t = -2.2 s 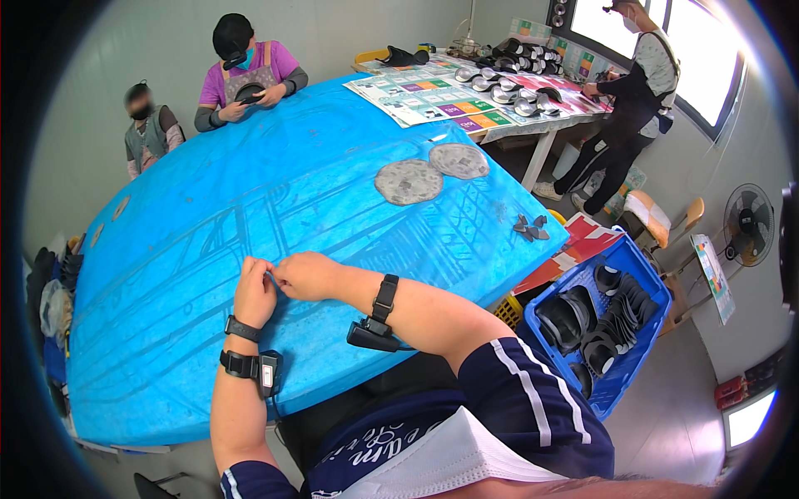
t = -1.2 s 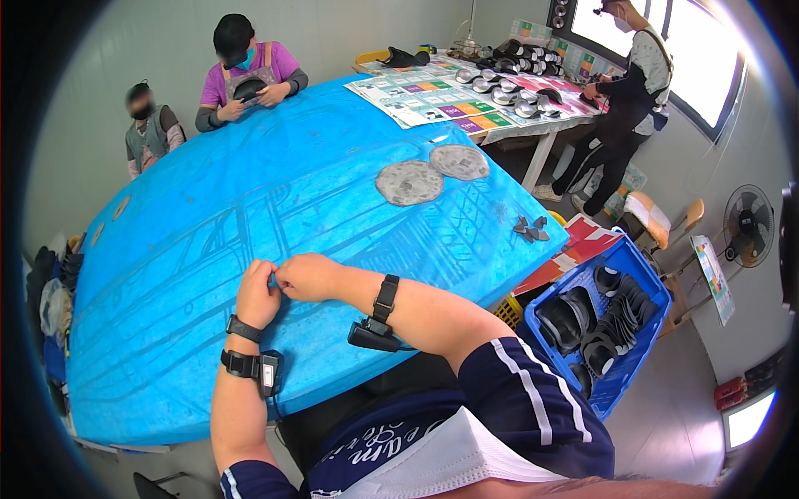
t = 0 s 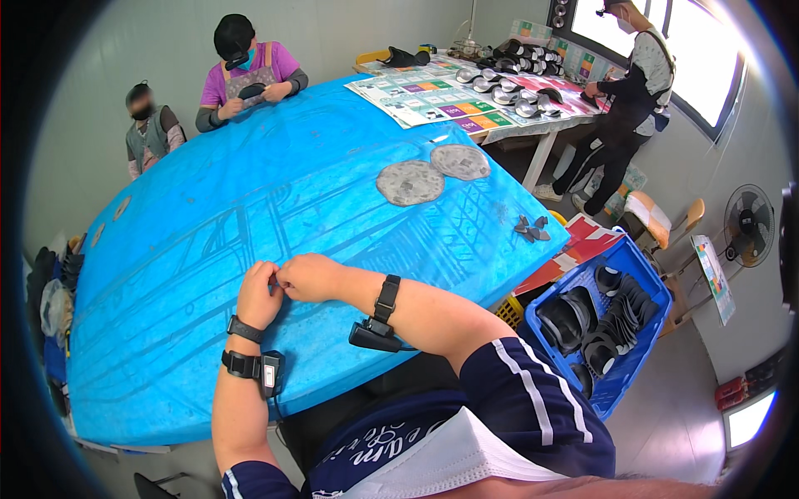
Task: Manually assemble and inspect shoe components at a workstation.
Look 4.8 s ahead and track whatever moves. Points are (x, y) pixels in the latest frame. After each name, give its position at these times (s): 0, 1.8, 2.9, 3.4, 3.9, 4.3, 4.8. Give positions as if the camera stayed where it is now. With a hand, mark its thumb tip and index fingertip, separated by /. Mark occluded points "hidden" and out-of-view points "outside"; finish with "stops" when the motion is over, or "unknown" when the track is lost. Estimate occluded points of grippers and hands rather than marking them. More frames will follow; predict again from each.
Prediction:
right hand: (288, 287)/(289, 286) (290, 287)/(291, 288) (278, 320)/(253, 306) (286, 346)/(254, 314) (308, 345)/(264, 308) (304, 350)/(267, 316) (305, 355)/(260, 323)

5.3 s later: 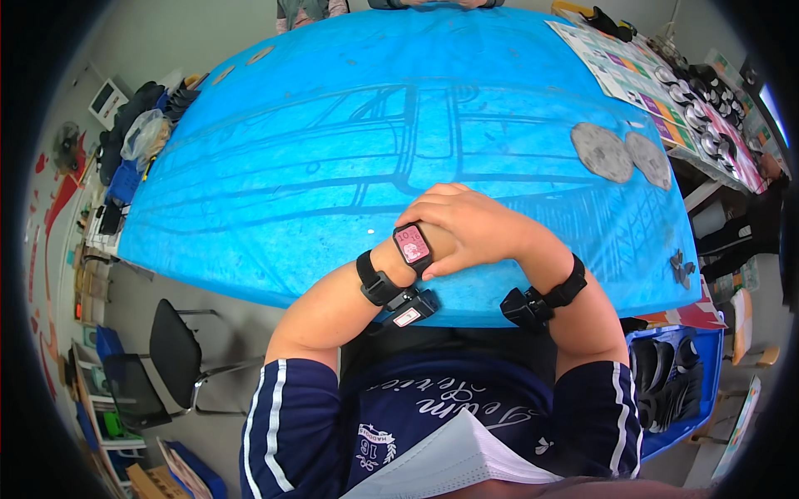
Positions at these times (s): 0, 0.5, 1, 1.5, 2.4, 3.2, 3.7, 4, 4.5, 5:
left hand: (456, 232)/(463, 215) (454, 231)/(461, 213) (471, 218)/(482, 198) (442, 170)/(444, 152) (443, 175)/(443, 167) stops
right hand: (430, 273)/(402, 225) (428, 273)/(400, 223) (420, 192)/(409, 171) (451, 142)/(447, 140) (444, 149)/(441, 147) (443, 150)/(440, 149) unknown

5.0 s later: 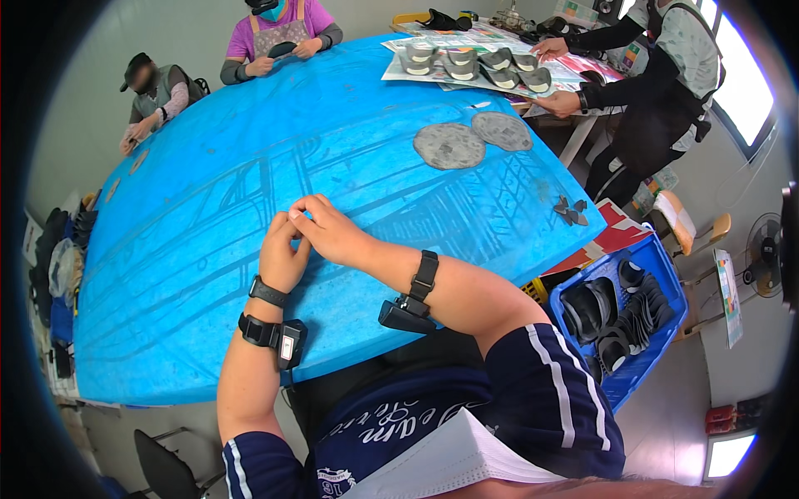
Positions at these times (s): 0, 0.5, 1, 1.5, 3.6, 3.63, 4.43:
gray curved shoe piece with cream patch: (536, 80) (536, 80) (536, 80) (536, 80) (536, 80) (536, 80) (300, 111)
left hand: (308, 232)/(304, 229) (309, 232)/(304, 229) (309, 231)/(305, 229) (329, 244)/(333, 237) (344, 262)/(347, 248) (343, 263)/(347, 248) (349, 261)/(354, 250)
right hand: (291, 213)/(293, 212) (292, 213)/(293, 211) (293, 214)/(294, 211) (370, 140)/(378, 124) (276, 149)/(278, 141) (279, 140)/(282, 133) (335, 104)/(334, 107)

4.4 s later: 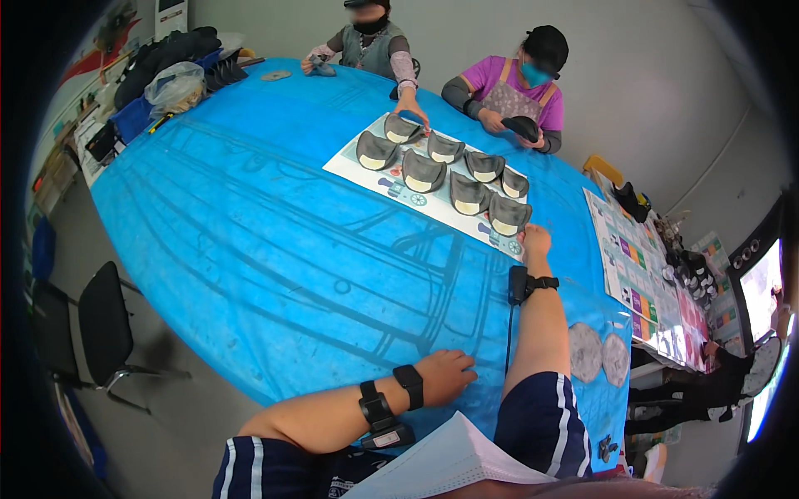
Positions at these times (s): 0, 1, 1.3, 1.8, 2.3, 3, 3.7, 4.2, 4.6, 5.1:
gray curved shoe piece with cream patch: (508, 216) (539, 337) (559, 340) (553, 335) (548, 335) (535, 332) stops
gray curved shoe piece with cream patch: (468, 195) (468, 195) (468, 195) (459, 193) (479, 299) (471, 319) stops
gray curved shoe piece with cream patch: (422, 172) (422, 172) (422, 172) (422, 172) (422, 172) (398, 166) (406, 210) (503, 403) stops
flat gray and black fabric pad: (584, 352) (584, 352) (584, 352) (584, 352) (584, 352) (584, 352) (584, 347) (580, 340) (599, 328) (571, 355)
left hand: (459, 383)/(469, 377) (445, 339)/(448, 334) (408, 198)/(408, 195) (418, 181)/(417, 188) (406, 280)/(408, 285) (371, 166)/(370, 169) (352, 193)/(355, 195) (477, 359)/(473, 364) (483, 354)/(482, 351) (495, 390)/(505, 399)
right hand: (526, 224)/(522, 224) (539, 352)/(531, 356) (537, 347)/(529, 349) (531, 354)/(527, 355) (536, 354)/(530, 354) (536, 358)/(532, 359) (571, 351)/(570, 352) (569, 348)/(580, 340) (613, 348)/(619, 344) (606, 358)/(614, 351)

